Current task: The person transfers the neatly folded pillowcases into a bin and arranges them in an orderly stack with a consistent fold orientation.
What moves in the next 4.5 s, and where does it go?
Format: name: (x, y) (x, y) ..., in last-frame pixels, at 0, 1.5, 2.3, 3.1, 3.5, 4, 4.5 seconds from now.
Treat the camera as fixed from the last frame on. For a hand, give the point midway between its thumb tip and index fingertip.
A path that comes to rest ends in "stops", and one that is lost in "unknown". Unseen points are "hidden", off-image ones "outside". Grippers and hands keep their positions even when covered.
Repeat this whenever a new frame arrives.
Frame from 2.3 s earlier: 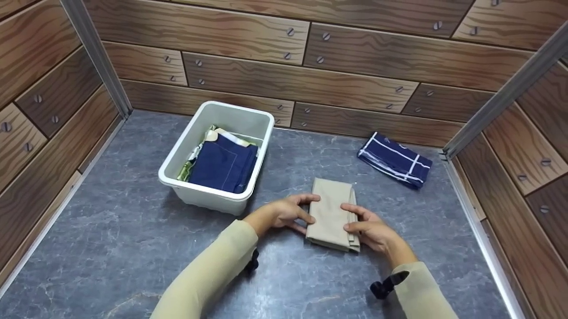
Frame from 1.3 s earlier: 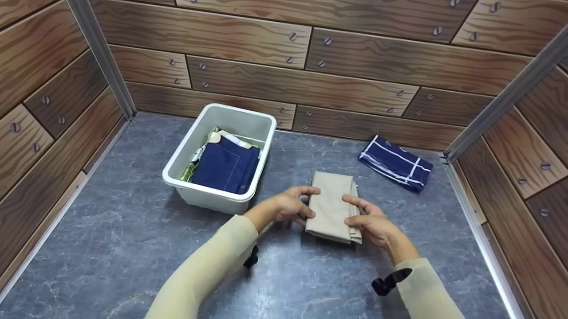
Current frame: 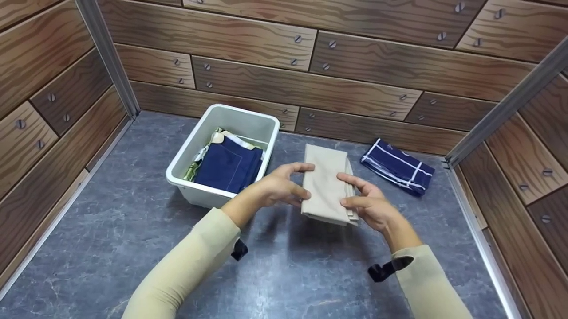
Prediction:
beige folded pillowcase: (328, 184) (297, 163) (280, 158) (263, 157) (252, 157) (244, 155) (240, 153)
left hand: (320, 186) (288, 168) (270, 163) (253, 161) (245, 161) (236, 159) (234, 160)
right hand: (345, 193) (318, 174) (303, 168) (287, 166) (278, 165) (269, 164) (264, 162)

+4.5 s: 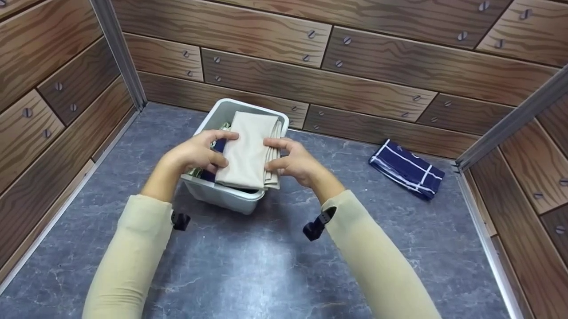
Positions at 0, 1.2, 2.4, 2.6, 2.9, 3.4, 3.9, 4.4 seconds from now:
beige folded pillowcase: (249, 151) (235, 149) (235, 155) stops
left hand: (242, 157) (229, 154) (228, 159) (228, 159) (228, 161) (227, 169) (283, 147) (368, 182)
right hand: (273, 160) (255, 153) (253, 151) (253, 151) (253, 152) (276, 149) (337, 166) (395, 181)

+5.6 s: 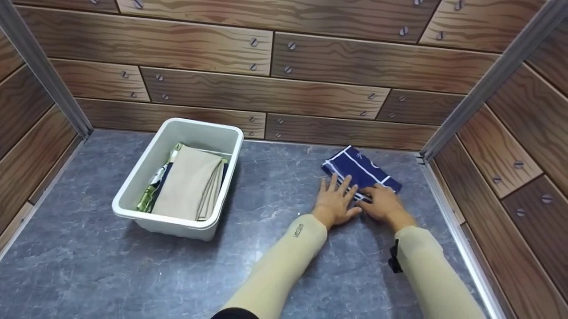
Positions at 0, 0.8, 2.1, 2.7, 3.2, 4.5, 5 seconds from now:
navy pillowcase with white stripes and crown: (361, 173) (342, 187) (327, 198) (328, 202) (326, 204) (317, 215) (317, 216)
left hand: (365, 201) (354, 222) (344, 237) (333, 226) (317, 226) (306, 206) (302, 201)
right hand: (365, 199) (351, 217) (340, 230) (338, 232) (339, 235) (334, 236) (337, 225)

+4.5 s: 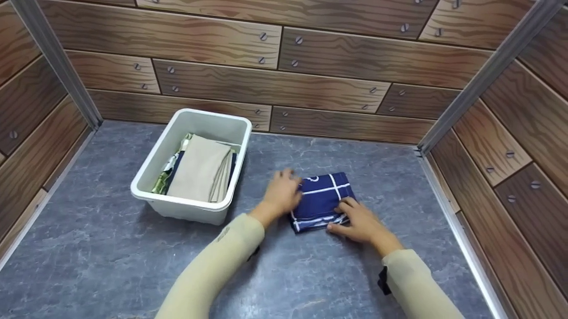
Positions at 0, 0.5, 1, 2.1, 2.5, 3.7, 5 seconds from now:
navy pillowcase with white stripes and crown: (322, 201) (322, 202) (324, 181) (318, 216) (318, 217) (309, 209) (305, 204)
left hand: (311, 193) (307, 189) (324, 184) (301, 196) (303, 194) (287, 201) (294, 200)
right hand: (338, 222) (341, 212) (347, 179) (360, 192) (355, 195) (354, 206) (348, 202)

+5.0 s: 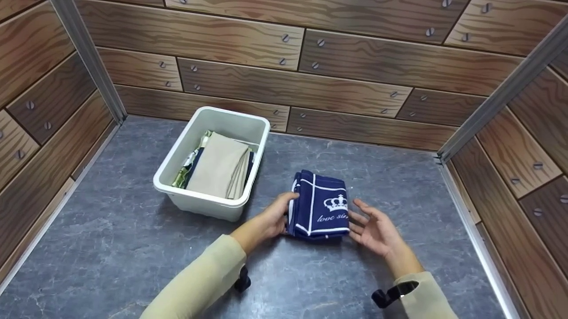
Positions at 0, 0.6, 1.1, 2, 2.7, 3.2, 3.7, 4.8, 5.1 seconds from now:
left hand: (309, 201) (304, 191) (305, 186) (306, 187) (312, 200) (312, 207) (313, 206) (313, 205) (316, 202)
right hand: (363, 206) (363, 207) (357, 202) (357, 202) (354, 211) (352, 216) (351, 216) (356, 212) (359, 209)

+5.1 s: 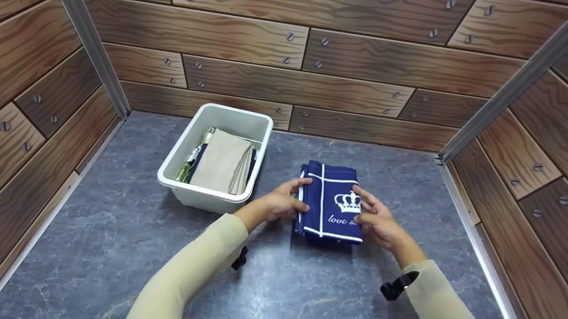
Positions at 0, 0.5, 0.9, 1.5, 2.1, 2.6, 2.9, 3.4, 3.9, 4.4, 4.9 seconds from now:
navy pillowcase with white stripes and crown: (329, 202) (334, 195) (327, 190) (321, 182) (316, 179) (305, 171) (300, 168) (292, 164) (283, 161) (272, 160) (262, 158)
left hand: (318, 199) (320, 191) (314, 186) (308, 178) (303, 173) (293, 165) (287, 162) (279, 159) (269, 157) (260, 156) (249, 156)
right hand: (360, 207) (366, 200) (364, 195) (358, 187) (353, 182) (343, 175) (338, 171) (331, 167) (321, 164) (312, 162) (301, 161)

